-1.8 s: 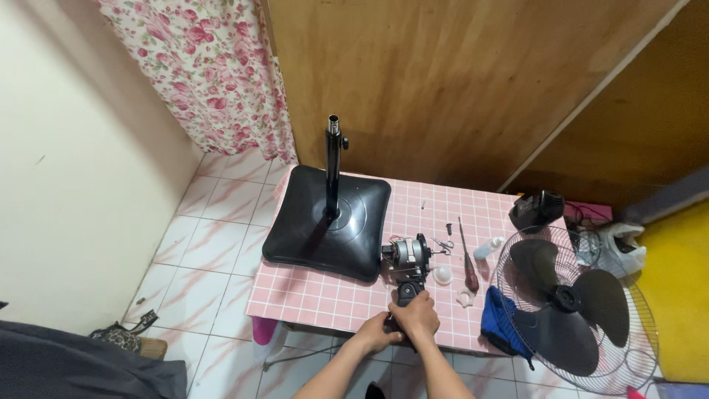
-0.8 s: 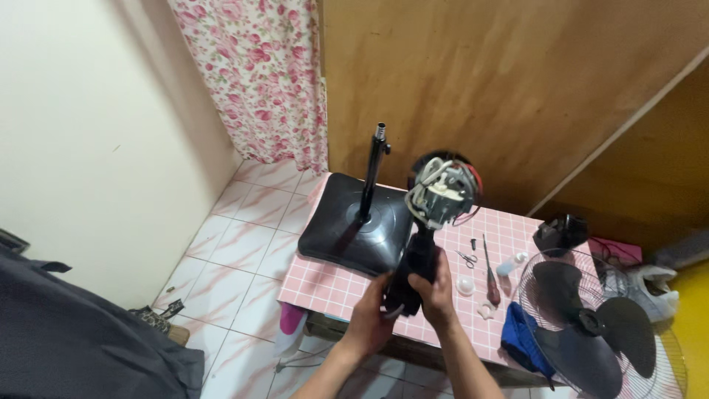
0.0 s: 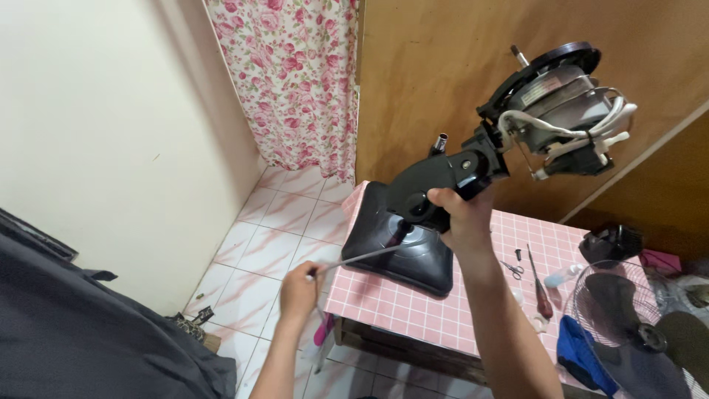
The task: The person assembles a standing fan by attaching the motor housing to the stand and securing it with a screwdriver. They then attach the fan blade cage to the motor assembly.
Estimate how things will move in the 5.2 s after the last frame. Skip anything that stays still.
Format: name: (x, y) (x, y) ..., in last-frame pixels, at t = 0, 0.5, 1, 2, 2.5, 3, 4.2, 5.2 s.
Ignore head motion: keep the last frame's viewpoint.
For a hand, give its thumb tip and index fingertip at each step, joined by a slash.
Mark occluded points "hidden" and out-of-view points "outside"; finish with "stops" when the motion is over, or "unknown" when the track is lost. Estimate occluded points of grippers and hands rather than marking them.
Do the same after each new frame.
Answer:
fan motor assembly with black housing and cord: (493, 150) (503, 143) (561, 84) (491, 65) (477, 68) (457, 77) (460, 70) (448, 65)
left hand: (324, 267)/(321, 265) (301, 205)/(294, 186) (335, 195)/(330, 195) (392, 181)/(385, 170) (431, 153)/(429, 119) (425, 153)/(426, 123) (446, 123)/(436, 93) (436, 125)/(425, 96)
right hand: (434, 193)/(444, 175) (447, 187)/(456, 165) (508, 126)/(517, 110) (455, 109)/(469, 89) (448, 112)/(463, 84) (434, 111)/(451, 82) (433, 109)/(450, 90) (433, 106)/(440, 85)

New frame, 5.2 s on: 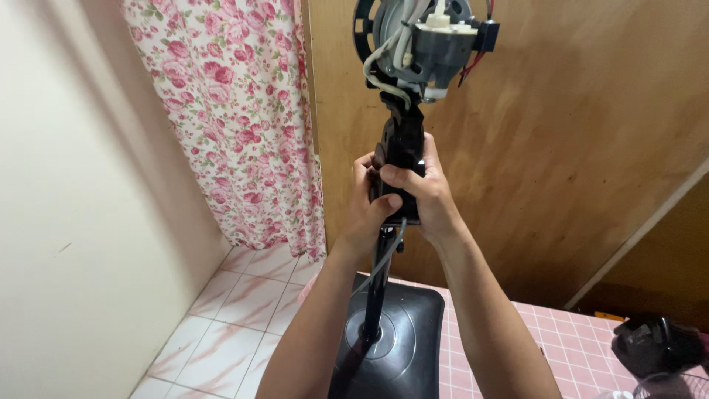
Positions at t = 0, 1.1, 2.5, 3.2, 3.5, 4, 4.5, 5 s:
left hand: (397, 197)/(382, 155) (405, 191)/(379, 154) (395, 191)/(373, 157) (378, 182)/(379, 151) (388, 190)/(372, 156) (378, 183)/(376, 153) (372, 181)/(384, 153) (380, 186)/(372, 155)

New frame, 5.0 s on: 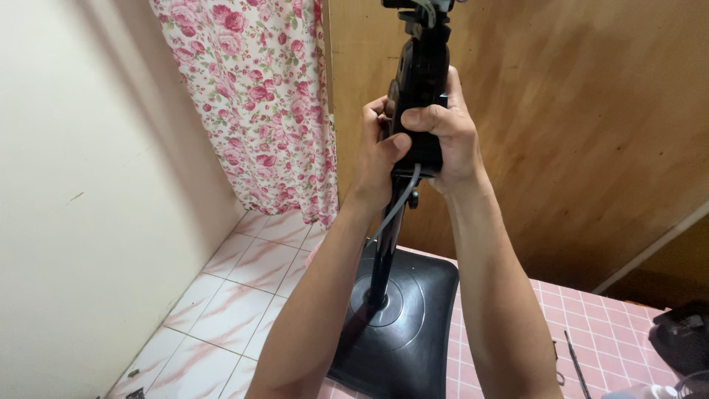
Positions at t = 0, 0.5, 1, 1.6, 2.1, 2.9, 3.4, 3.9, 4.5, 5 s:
fan motor assembly with black housing and cord: (427, 24) (434, 24) (427, 24) (432, 10) (443, 20) (473, 51) stops
small metal screw: hidden hidden hidden hidden hidden (515, 317) (515, 317) (515, 317) (515, 317) (508, 305)
left hand: (403, 136)/(395, 101) (392, 133)/(406, 101) (402, 139)/(393, 102) (399, 143)/(393, 104) (404, 158)/(387, 111) outside/(493, 369) outside outside/(514, 398) (507, 377)/(484, 341) (508, 359)/(491, 325)
right hand: (413, 114)/(419, 74) (406, 113)/(422, 73) (413, 118)/(416, 75) (413, 122)/(416, 78) (424, 138)/(435, 100) outside outside outside (516, 326)/(517, 333) (502, 316)/(507, 319)

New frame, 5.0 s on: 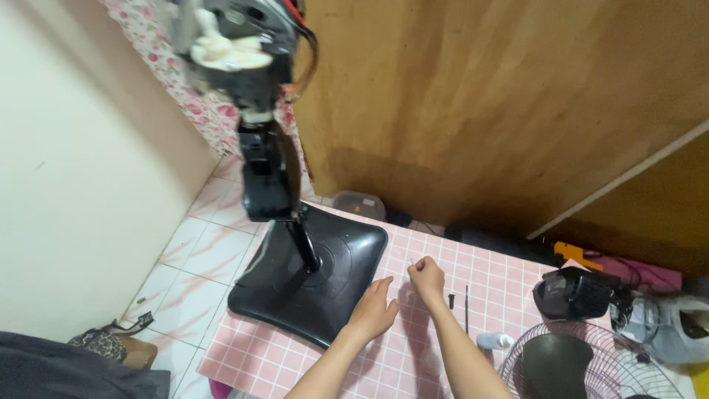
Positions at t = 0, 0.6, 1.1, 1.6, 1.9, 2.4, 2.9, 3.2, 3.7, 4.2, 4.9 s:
fan motor assembly with black housing and cord: (259, 120) (259, 120) (259, 120) (259, 120) (259, 120) (259, 120) (259, 120) (256, 117) (266, 114) stops
small metal screw: (397, 263) (342, 254) (307, 227) hidden hidden hidden hidden hidden hidden hidden hidden
left hand: (395, 302)/(389, 276) (281, 259)/(275, 238) (288, 222)/(283, 205) (295, 213)/(290, 199) (293, 205)/(307, 211) (296, 202)/(303, 207) (270, 186)/(277, 167) (284, 179)/(289, 155) (291, 180)/(297, 158) stops
right hand: (413, 266)/(417, 268) (344, 268)/(346, 259) (312, 229)/(312, 223) (303, 216)/(301, 214) (300, 211)/(299, 210) (288, 216)/(295, 215) (285, 215)/(294, 214) (287, 212)/(294, 220) (284, 215)/(289, 217) (283, 210)/(291, 215) (282, 209)/(289, 216)

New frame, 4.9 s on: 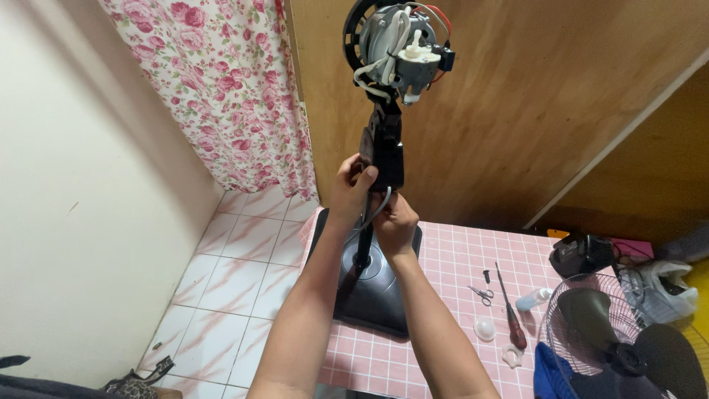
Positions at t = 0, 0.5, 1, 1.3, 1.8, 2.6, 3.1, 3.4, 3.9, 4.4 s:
left hand: (372, 170)/(366, 156) (372, 170)/(365, 155) (372, 170)/(365, 155) (372, 170)/(364, 155) (372, 170)/(364, 155) (351, 146)/(368, 171) (354, 142)/(382, 146) (350, 146)/(385, 153) (353, 147)/(380, 148) (352, 146)/(380, 149)

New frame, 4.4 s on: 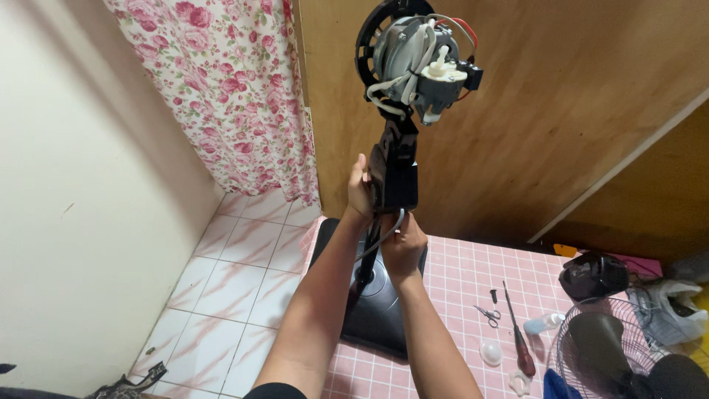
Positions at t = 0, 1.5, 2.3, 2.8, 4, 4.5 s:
left hand: (361, 156)/(390, 160) (361, 157)/(396, 165) stops

